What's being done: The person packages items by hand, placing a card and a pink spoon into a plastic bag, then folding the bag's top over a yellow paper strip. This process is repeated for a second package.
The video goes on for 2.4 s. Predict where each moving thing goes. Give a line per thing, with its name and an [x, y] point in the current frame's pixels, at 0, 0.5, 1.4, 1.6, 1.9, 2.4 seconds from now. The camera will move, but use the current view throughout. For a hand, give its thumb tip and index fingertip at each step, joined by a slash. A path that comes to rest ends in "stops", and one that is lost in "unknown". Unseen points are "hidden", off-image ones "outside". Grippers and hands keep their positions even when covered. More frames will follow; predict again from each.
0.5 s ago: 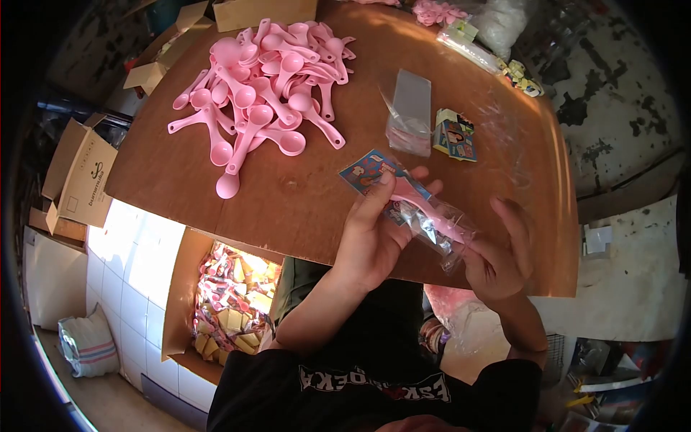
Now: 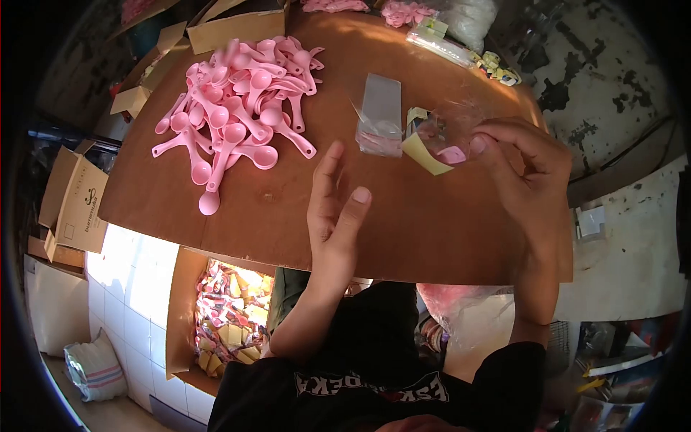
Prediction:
clear plastic bag with pink spoon and card: [443, 149] [420, 217] [436, 260] [408, 239] [411, 208] [459, 167]
thin clear peel-off strip: hidden hidden [467, 214] [581, 154] hidden hidden
left hand: [358, 187]/[338, 144] [405, 189]/[413, 164] [400, 252]/[417, 216] [379, 233]/[366, 180] [384, 191]/[388, 171] [417, 187]/[379, 123]
right hand: [479, 143]/[481, 131] [446, 181]/[441, 166] [479, 200]/[481, 196] [608, 152]/[603, 155] [514, 122]/[517, 109] [474, 158]/[468, 147]

